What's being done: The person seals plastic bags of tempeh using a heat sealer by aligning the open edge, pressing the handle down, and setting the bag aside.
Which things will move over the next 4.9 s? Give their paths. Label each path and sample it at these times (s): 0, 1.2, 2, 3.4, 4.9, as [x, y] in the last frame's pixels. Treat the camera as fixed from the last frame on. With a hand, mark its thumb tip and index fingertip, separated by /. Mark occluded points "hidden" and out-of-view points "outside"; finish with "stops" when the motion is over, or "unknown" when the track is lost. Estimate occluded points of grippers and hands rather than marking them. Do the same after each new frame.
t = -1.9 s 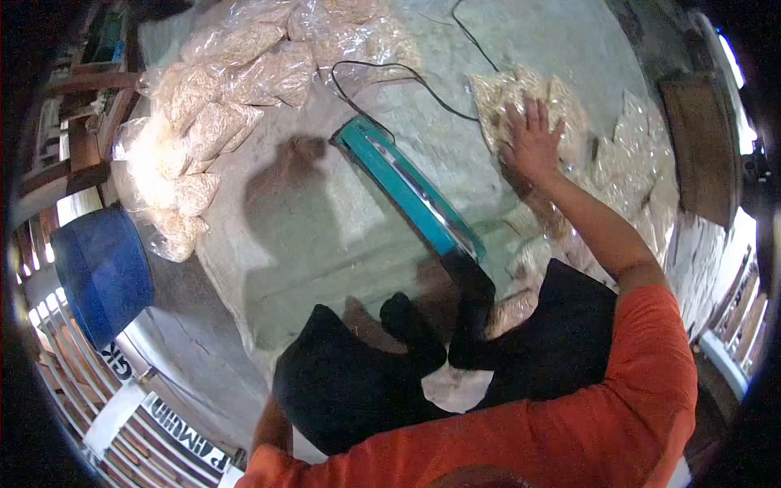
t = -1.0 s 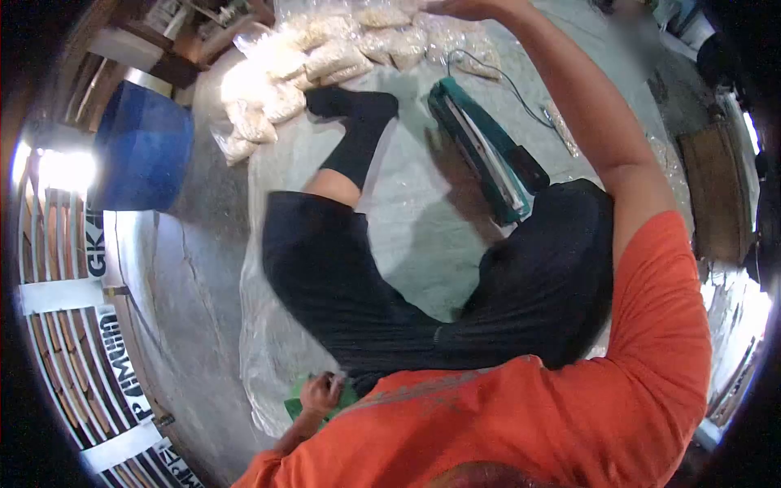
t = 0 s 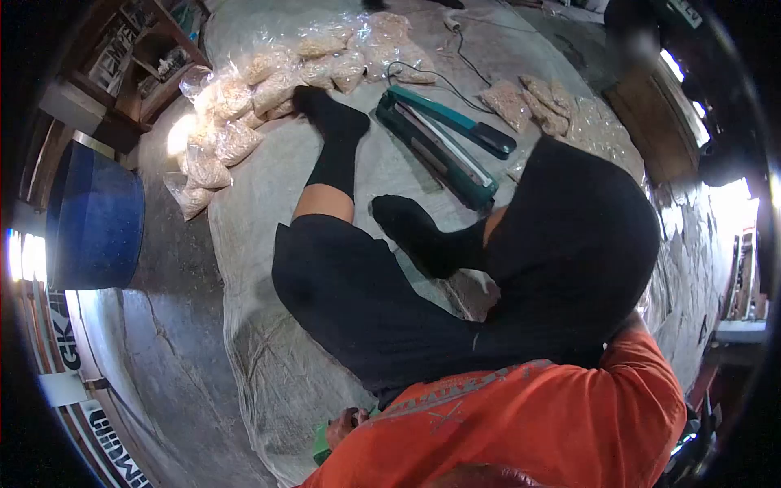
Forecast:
teal heat sealer: [439, 144] [409, 135] [375, 132] stops
left hand: [366, 412]/[356, 412] [256, 353]/[252, 350] [321, 171]/[295, 131] [413, 330]/[401, 327] [452, 128]/[442, 127]
right hand: [480, 211]/[501, 172] [458, 123]/[447, 89] [500, 26]/[507, 13] [550, 151]/[556, 163] [532, 29]/[532, 26]

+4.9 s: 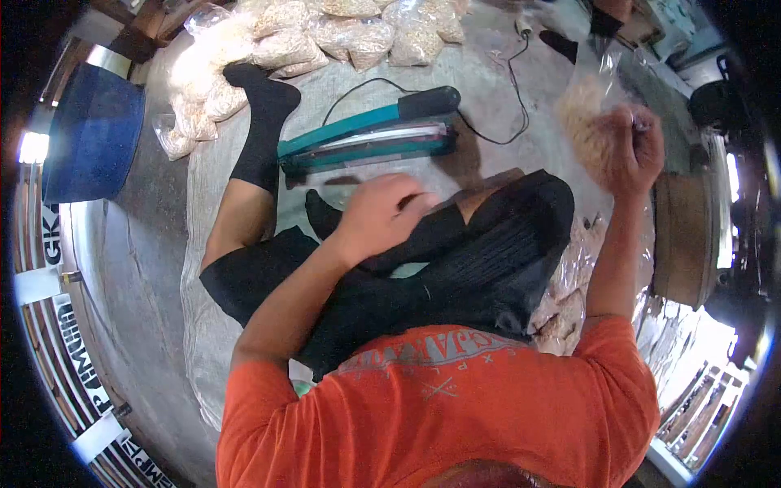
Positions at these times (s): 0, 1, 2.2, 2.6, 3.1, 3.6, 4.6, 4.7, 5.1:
clear plastic bag of soybeans: [588, 122] [389, 214] [400, 210] [395, 201] [388, 196] [388, 193] [384, 179] stops
left hand: [426, 202]/[418, 191] [336, 194]/[342, 192] [341, 166]/[347, 169] [339, 161]/[346, 164] [334, 159]/[337, 161] [337, 155]/[341, 156] [339, 155]/[343, 158] [341, 153]/[345, 157] [338, 148]/[341, 151]
right hand: [608, 111]/[610, 105] [435, 180]/[434, 181] [446, 152]/[439, 160] [440, 136]/[432, 142] [432, 136]/[424, 141] [426, 136]/[417, 141] [427, 138]/[421, 143] [425, 138]/[421, 143] [429, 131]/[423, 135]

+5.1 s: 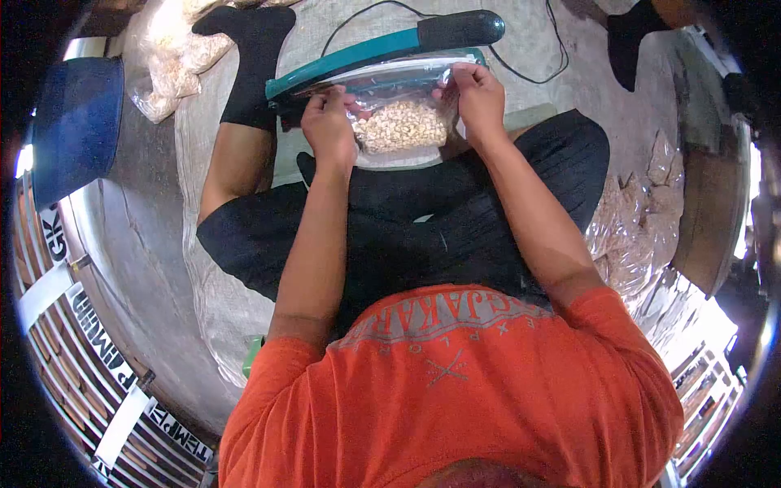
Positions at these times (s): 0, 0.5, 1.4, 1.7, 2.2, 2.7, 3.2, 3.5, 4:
right hand: [456, 64]/[447, 68] [452, 66]/[444, 73] [452, 67]/[443, 81] [453, 68]/[442, 79] [453, 68]/[443, 84] [452, 69]/[442, 86] [457, 66]/[453, 84] [505, 48]/[538, 30] [504, 34]/[511, 9]

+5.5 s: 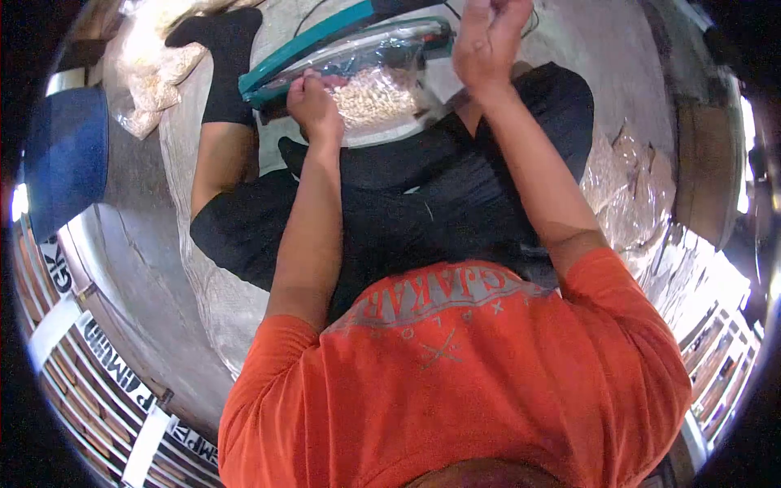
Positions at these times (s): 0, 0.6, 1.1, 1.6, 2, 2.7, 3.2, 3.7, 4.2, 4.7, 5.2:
teal heat sealer: [345, 40] [342, 42] [337, 43] [338, 48] [339, 53] [339, 54] [338, 54] [335, 53] [344, 45] stops
left hand: [311, 67]/[321, 70] [308, 67]/[319, 69] [307, 68]/[318, 70] [309, 70]/[319, 73] [282, 107]/[291, 104] [414, 115]/[414, 119] [414, 116]/[416, 121] [409, 117]/[409, 118] [337, 95]/[339, 95] [314, 80]/[315, 82] [327, 83]/[330, 82]
right hand: outside [432, 1]/outside [431, 10]/outside [431, 22]/outside [397, 55]/[430, 1] [393, 59]/outside [392, 62]/outside [392, 61]/[427, 1] [432, 37]/[478, 12] [404, 48]/[413, 58] [417, 61]/[419, 65]

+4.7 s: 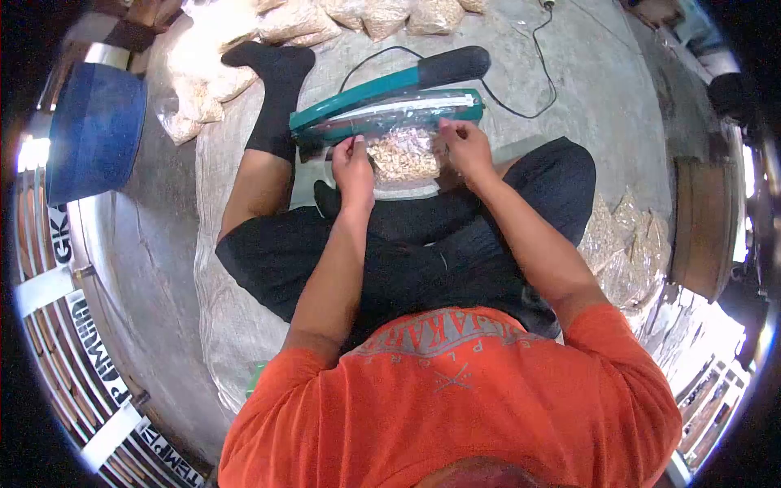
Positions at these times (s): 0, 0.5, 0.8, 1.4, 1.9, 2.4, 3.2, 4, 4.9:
clear plastic bag of soybeans: [403, 154] [408, 154] [413, 157] [552, 220] [577, 214] [549, 192] [600, 106] stops
clear plastic bag of soybeans: [434, 16] [434, 16] [434, 16] [434, 16] [434, 16] [434, 16] [428, 5] [544, 197] [417, 161]
left hand: [359, 133]/[359, 135] [372, 138]/[374, 138] [386, 146]/[386, 147] [509, 188]/[550, 193] [586, 243]/[581, 192] [591, 271]/[601, 214] [469, 224]/[465, 195] [485, 179]/[468, 152] [368, 139]/[370, 135]
right hand: [442, 118]/[447, 127] [451, 131]/[451, 134] [464, 141]/[465, 140] [611, 257]/[587, 211] [586, 247]/[586, 245] [597, 225]/[592, 229] outside [592, 136]/[590, 127] [465, 125]/[460, 131]

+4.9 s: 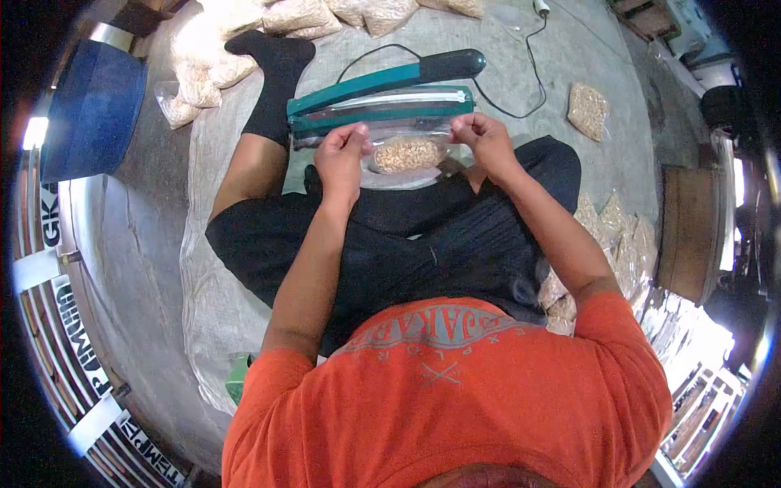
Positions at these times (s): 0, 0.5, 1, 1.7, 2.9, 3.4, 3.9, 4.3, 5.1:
clear plastic bag of soybeans: [409, 150] [403, 149] [401, 141] [403, 140] [406, 143] [401, 147] [398, 145] [397, 141] [400, 135]
left hand: [363, 125]/[365, 123] [355, 123]/[361, 125] [354, 116]/[357, 115] [354, 111]/[355, 112] [357, 118]/[358, 118] [349, 119]/[355, 120] [349, 115]/[358, 115] [347, 115]/[355, 115] [352, 110]/[356, 109]
right hand: [457, 117]/[451, 123] [452, 109]/[447, 113] [448, 100]/[444, 108] [452, 99]/[445, 108] [458, 109]/[457, 116] [451, 113]/[453, 113] [450, 115]/[448, 115] [451, 101]/[446, 109] [450, 97]/[444, 102]

